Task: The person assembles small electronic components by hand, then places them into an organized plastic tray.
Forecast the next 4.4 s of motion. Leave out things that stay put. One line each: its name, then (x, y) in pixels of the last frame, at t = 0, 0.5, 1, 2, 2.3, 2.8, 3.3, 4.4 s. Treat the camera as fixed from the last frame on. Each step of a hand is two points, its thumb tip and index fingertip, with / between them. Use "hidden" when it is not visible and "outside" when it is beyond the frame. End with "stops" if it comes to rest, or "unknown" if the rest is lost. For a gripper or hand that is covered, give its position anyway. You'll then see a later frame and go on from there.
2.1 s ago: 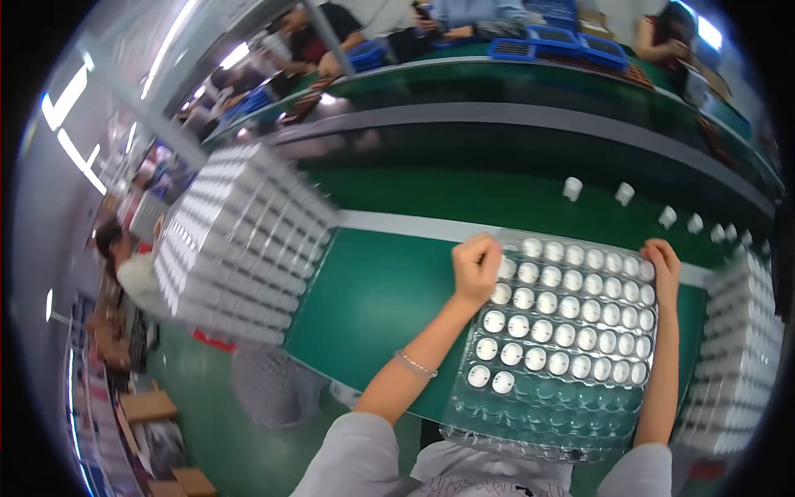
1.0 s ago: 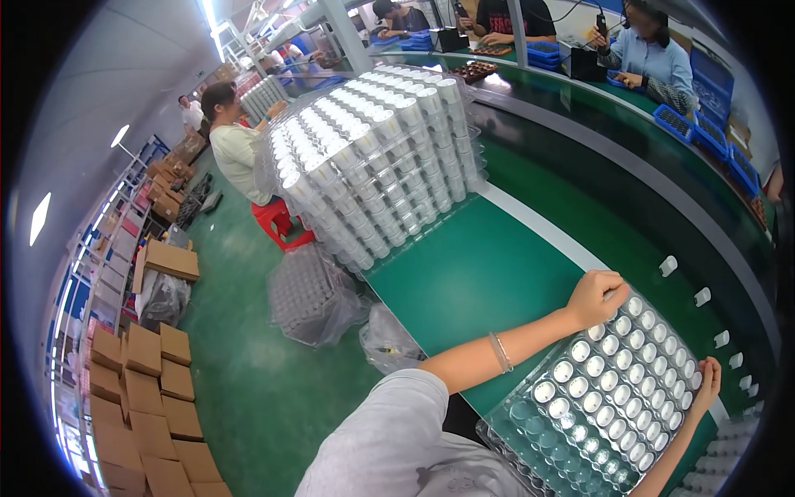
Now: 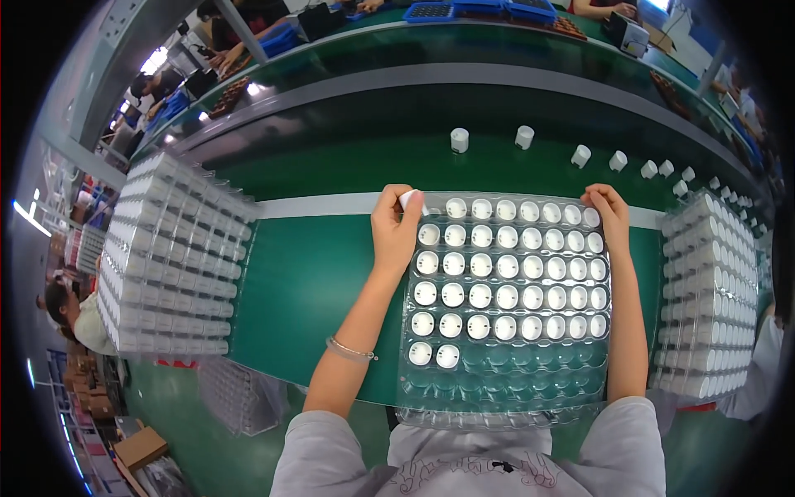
white cylindrical component: (617, 160) (617, 160) (615, 158) (474, 208) (480, 200) (474, 206) (475, 213) (469, 216)
white cylindrical component: (648, 169) (648, 169) (648, 169) (464, 214) (451, 211) (447, 212) (453, 222) (436, 214)
white cylindrical component: (409, 199) (429, 200) hidden hidden hidden (436, 209) stops
left hand: (415, 193)/(417, 197) (435, 211)/(428, 202) (433, 210)/(428, 205) (450, 224)/(441, 199) (445, 220)/(432, 194) (447, 224)/(436, 198) (441, 212)/(443, 202) (450, 225)/(416, 178)
right hand: (593, 192)/(586, 189) (599, 190)/(593, 185) (595, 158)/(602, 147) (451, 219)/(452, 192) (473, 211)/(468, 174) (477, 215)/(471, 180) (481, 194)/(476, 198) (474, 228)/(473, 194)

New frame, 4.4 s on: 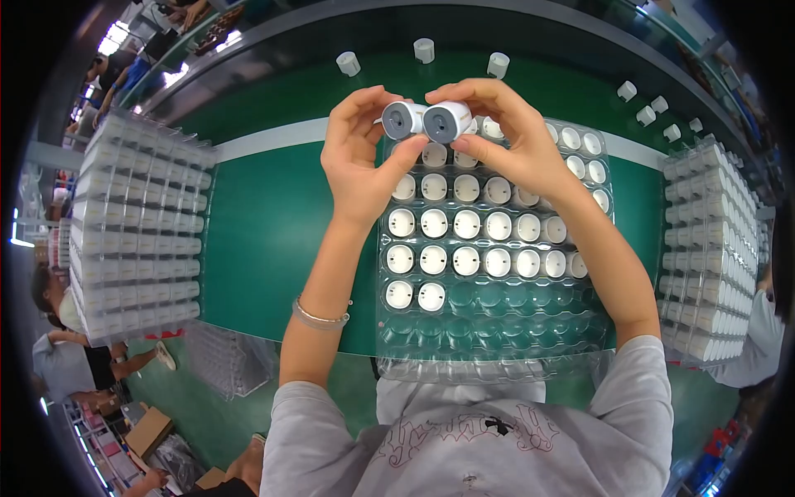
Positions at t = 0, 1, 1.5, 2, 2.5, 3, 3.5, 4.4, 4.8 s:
white cylindrical component: (446, 121) (497, 301) stops
white cylindrical component: (401, 119) (469, 300) stops
white cylindrical component: (646, 116) (646, 116) (629, 110) (589, 76) (541, 189) (546, 215) (545, 235) (524, 236) (526, 235)
white cylindrical component: (627, 91) (627, 91) (627, 91) (578, 62) (475, 192) (493, 217) (486, 222) (439, 257) (439, 250)
left hand: (424, 142)/(380, 89) (466, 317)/(470, 288) (452, 215)/(440, 209) (455, 219)/(448, 196) (471, 221)/(447, 170) (482, 244)/(463, 197) (472, 245)/(485, 178) (490, 252)/(490, 228) (481, 244)/(481, 233)
right hand: (455, 145)/(451, 105) (507, 316)/(495, 288) (618, 108)/(628, 82) (571, 77)/(573, 57) (541, 219)/(542, 152) (535, 240)/(557, 204) (544, 240)/(558, 239) (523, 263)/(529, 268) (519, 252)/(534, 254)

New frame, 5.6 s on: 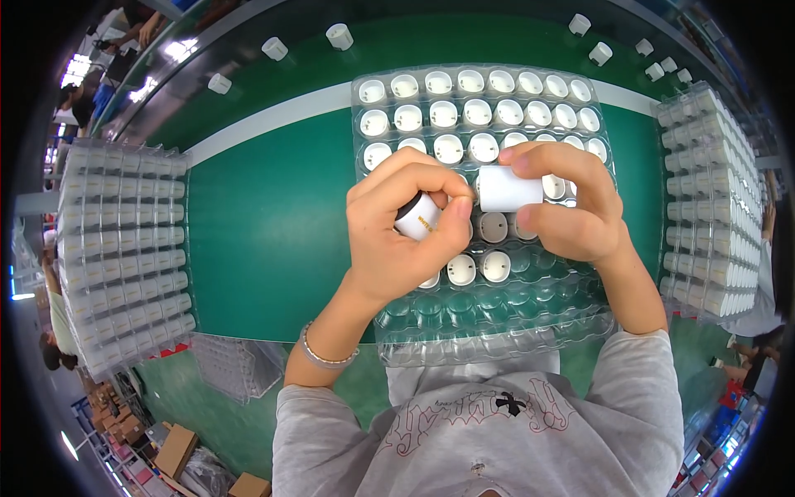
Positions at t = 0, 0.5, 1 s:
white cylindrical component: (509, 188) (500, 185) (486, 184)
left hand: (463, 205)/(463, 191) (460, 196)/(457, 190) (450, 194)/(444, 191)
right hand: (517, 210)/(528, 207) (514, 205)/(516, 208) (491, 213)/(498, 195)

